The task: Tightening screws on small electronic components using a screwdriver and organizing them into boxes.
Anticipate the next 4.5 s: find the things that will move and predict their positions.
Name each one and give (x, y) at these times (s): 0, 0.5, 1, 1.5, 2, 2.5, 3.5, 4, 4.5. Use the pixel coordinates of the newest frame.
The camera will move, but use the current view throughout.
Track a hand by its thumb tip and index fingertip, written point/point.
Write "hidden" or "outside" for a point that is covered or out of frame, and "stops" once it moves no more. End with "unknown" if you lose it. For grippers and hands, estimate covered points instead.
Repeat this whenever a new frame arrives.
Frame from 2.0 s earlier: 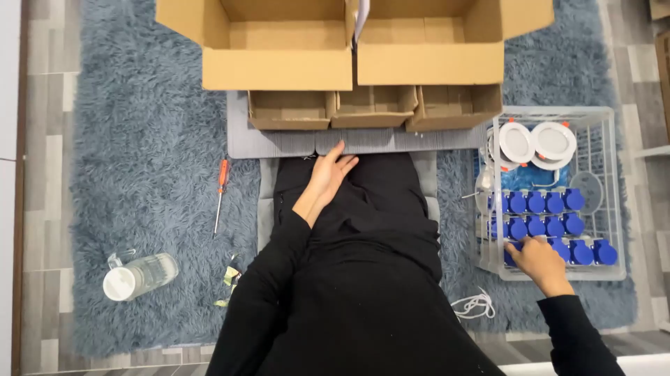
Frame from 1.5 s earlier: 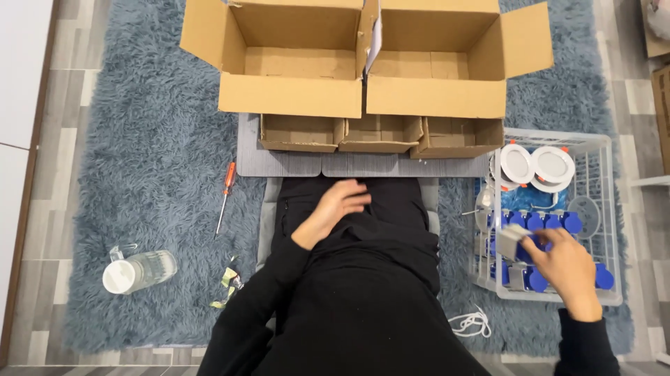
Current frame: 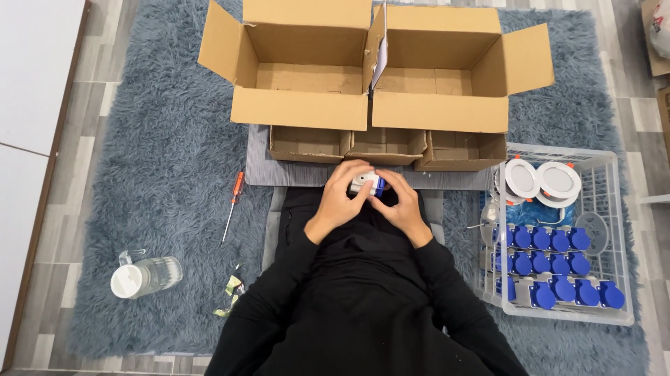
orange-handled screwdriver: (233, 203) (233, 203) (233, 203) (233, 203) (233, 203) (233, 203) (230, 195) (222, 160) (402, 213)
left hand: (372, 182)/(372, 171) (377, 180)/(356, 182) (367, 183)/(363, 171) (368, 183)/(373, 170) (394, 166)/(390, 162) (267, 179)/(264, 178) (234, 198)/(227, 196) (223, 175)/(219, 165) (396, 220)/(399, 205)
right hand: (367, 196)/(377, 172) (366, 195)/(377, 171) (365, 196)/(376, 172) (367, 196)/(376, 171) (365, 196)/(377, 176) (366, 190)/(380, 163) (381, 220)/(393, 197) (407, 222)/(400, 207) (427, 228)/(425, 217)

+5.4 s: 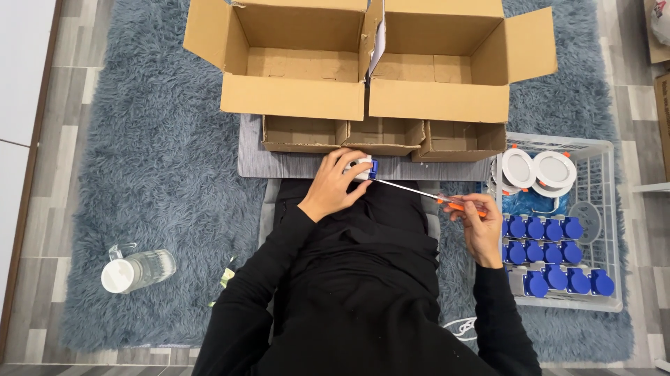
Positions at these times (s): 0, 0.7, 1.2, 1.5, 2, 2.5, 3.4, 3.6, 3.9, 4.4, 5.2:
right hand: (470, 200)/(467, 196) (468, 196)/(459, 195) (462, 193)/(448, 198) (452, 205)/(457, 190) (455, 198)/(455, 188) (456, 196)/(453, 188) (465, 190)/(450, 191) (459, 195)/(455, 190) (466, 191)/(452, 192) (456, 202)/(453, 192) (461, 196)/(453, 191)

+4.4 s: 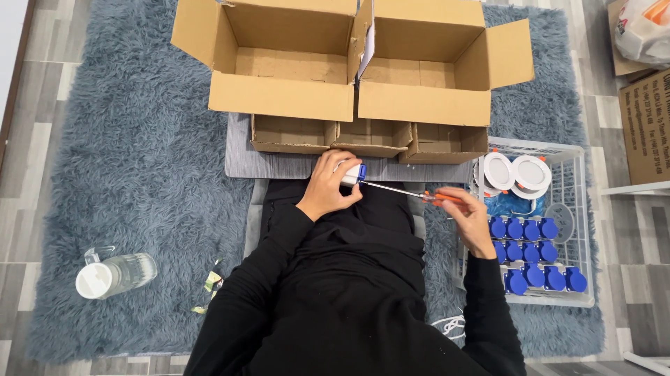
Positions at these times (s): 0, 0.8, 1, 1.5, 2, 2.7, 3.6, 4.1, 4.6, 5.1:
orange-handled screwdriver: (419, 195) (420, 199) (422, 197) (430, 195) (433, 192) (429, 184) (422, 195) stops
left hand: (357, 184)/(362, 160) (358, 184)/(362, 160) (359, 184)/(362, 160) (365, 178)/(371, 174) (305, 133)/(303, 134) (357, 183)/(364, 154) (364, 183)/(361, 179) (365, 181)/(361, 178) stops
right hand: (444, 202)/(441, 192) (448, 196)/(441, 191) (449, 199)/(446, 196) (458, 200)/(455, 196) (461, 201)/(459, 194) (466, 193)/(459, 184) (459, 196)/(453, 191) (458, 195)/(452, 191) (444, 203)/(445, 194) (445, 199)/(443, 193)

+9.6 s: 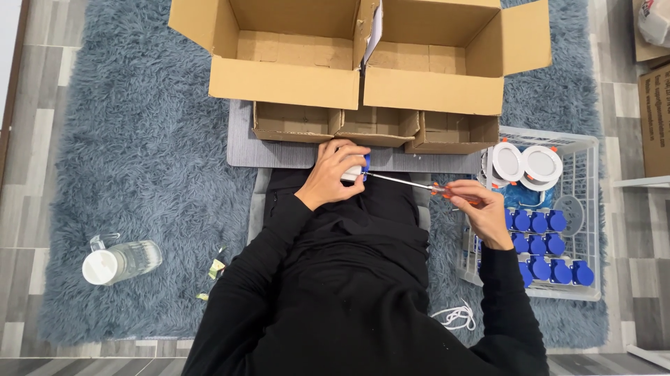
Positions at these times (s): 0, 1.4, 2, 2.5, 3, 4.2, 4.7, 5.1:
orange-handled screwdriver: (427, 187) (441, 186) (438, 178) (437, 181) (431, 184) (428, 186) stops
left hand: (363, 176)/(364, 165) (358, 157)/(358, 155) (364, 172)/(364, 149) (367, 174)/(369, 143) (370, 174)/(369, 161) (370, 171)/(372, 166) (367, 172)/(371, 167) (364, 173)/(373, 167)
right hand: (451, 198)/(454, 189) (463, 200)/(467, 190) (467, 194)/(467, 180) (478, 185)/(472, 179) (473, 184)/(466, 180) (451, 198)/(455, 189) (455, 191)/(453, 180) (462, 183)/(445, 185)

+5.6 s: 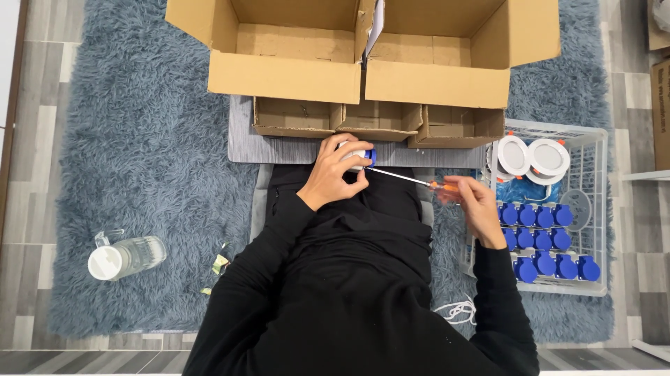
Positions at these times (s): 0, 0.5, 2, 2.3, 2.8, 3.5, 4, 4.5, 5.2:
orange-handled screwdriver: (427, 184) (429, 181) (430, 184) (429, 184) (435, 184) (451, 182) (437, 175) (435, 178) (430, 184)
left hand: (363, 169)/(371, 163) (363, 169)/(370, 163) (365, 171)/(371, 165) (364, 170)/(369, 165) (369, 166)/(373, 160) (314, 121)/(316, 114) (370, 173)/(368, 138) (359, 173)/(369, 156) (370, 174)/(368, 167)
right hand: (462, 181)/(447, 177) (452, 189)/(456, 178) (461, 183)/(454, 177) (462, 181)/(450, 178) (467, 186)/(463, 182) (484, 191)/(479, 183) (472, 187)/(468, 174) (475, 182)/(468, 175) (470, 184)/(463, 179)

